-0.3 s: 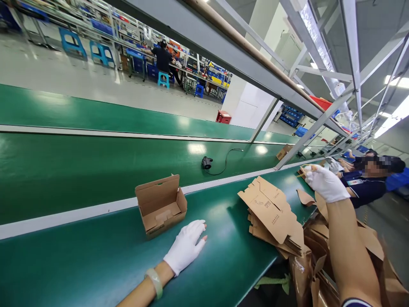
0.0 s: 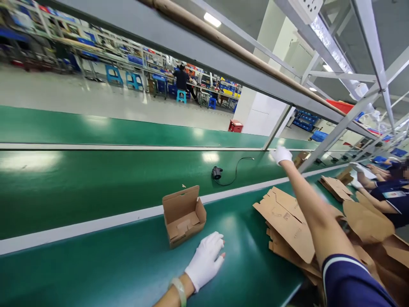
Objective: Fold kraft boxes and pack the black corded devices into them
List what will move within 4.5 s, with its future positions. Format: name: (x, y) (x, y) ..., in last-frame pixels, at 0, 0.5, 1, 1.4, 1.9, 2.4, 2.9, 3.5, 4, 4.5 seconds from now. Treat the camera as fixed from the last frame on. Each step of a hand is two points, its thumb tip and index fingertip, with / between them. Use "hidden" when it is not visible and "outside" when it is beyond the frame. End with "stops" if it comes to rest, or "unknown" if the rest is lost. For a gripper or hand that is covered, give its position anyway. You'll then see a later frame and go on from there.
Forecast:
black corded device: (217, 172) (205, 167) (235, 198) (264, 223) (206, 196) (245, 220) (242, 224) (185, 209) (139, 236) (140, 182)
kraft box: (184, 216) (184, 216) (184, 216) (184, 216) (184, 216) (184, 216) (184, 216) (184, 216) (179, 218) (176, 176)
left hand: (220, 256)/(224, 250) (220, 248)/(224, 241) (233, 198)/(234, 196) (253, 234)/(254, 219) (205, 192)/(212, 191) (243, 241)/(246, 209) (249, 237)/(238, 209) (214, 205)/(175, 185) (248, 246)/(239, 211) (252, 242)/(247, 209)
right hand: (269, 150)/(271, 153) (206, 175)/(210, 174) (248, 221)/(240, 206) (267, 202)/(259, 203) (241, 255)/(232, 254) (243, 193)/(239, 197) (248, 204)/(243, 210) (209, 195)/(204, 189) (189, 234)/(187, 221) (188, 185)/(190, 182)

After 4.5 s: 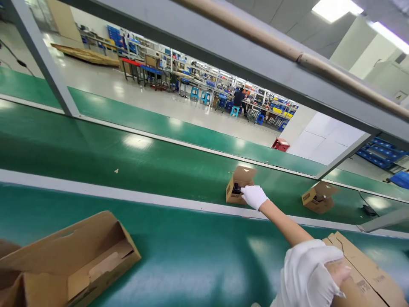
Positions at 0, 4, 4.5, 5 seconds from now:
black corded device: (237, 188) (134, 170) stops
kraft box: (239, 186) (134, 161) stops
kraft box: hidden (344, 272) (337, 279) (289, 229)
left hand: outside/(353, 263) (323, 297)/(300, 246) (308, 268)/(299, 231) (238, 194)/(233, 189)

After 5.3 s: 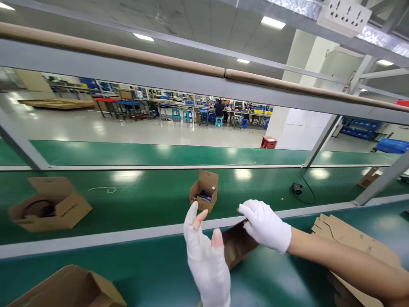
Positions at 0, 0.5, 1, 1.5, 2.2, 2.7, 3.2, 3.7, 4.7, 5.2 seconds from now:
kraft box: (238, 243) (218, 222) (220, 226) (221, 226) (224, 244) stops
black corded device: (297, 188) (287, 189) (280, 186) (272, 191) (284, 254) (250, 236) (295, 275) (268, 249) (212, 253) (218, 255)
left hand: (214, 226)/(204, 212) (282, 248)/(280, 232) (227, 203)/(222, 200) (241, 241)/(229, 232) (276, 242)/(278, 237) (247, 228)/(247, 214) (290, 288)/(279, 240) (283, 252)/(259, 226) outside/(262, 259) (305, 284)/(297, 254)
right hand: (250, 218)/(240, 210) (282, 186)/(287, 187) (279, 184)/(281, 188) (278, 195)/(276, 187) (324, 245)/(306, 244) (292, 262)/(280, 263) (304, 243)/(297, 252) (318, 267)/(305, 272) (224, 244)/(221, 238) (236, 258)/(234, 247)

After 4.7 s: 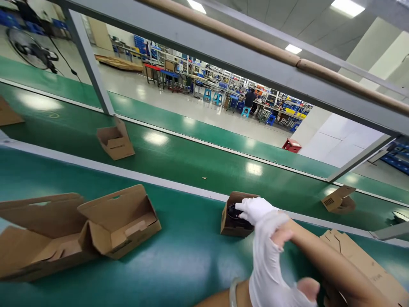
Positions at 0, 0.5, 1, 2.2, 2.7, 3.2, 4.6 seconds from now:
kraft box: (235, 216) (239, 216) (246, 177) (124, 135) stops
black corded device: (235, 215) (238, 220) (244, 178) (124, 136) stops
kraft box: hidden hidden hidden (318, 261) (292, 240) (290, 247) (298, 255)
left hand: (313, 276)/(288, 228) (318, 259)/(315, 238) (318, 249)/(313, 230) unknown
right hand: (239, 216)/(236, 211) (245, 231)/(244, 222) (252, 188)/(252, 186) (335, 213)/(332, 209) (340, 215)/(332, 197) (300, 244)/(295, 237) (296, 232)/(287, 214)

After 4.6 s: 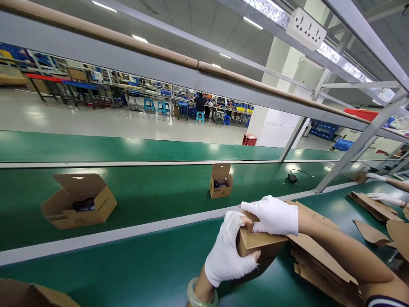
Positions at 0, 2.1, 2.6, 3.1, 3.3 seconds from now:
kraft box: (260, 245) (170, 240) stops
black corded device: (292, 178) hidden hidden (210, 209) (206, 203)

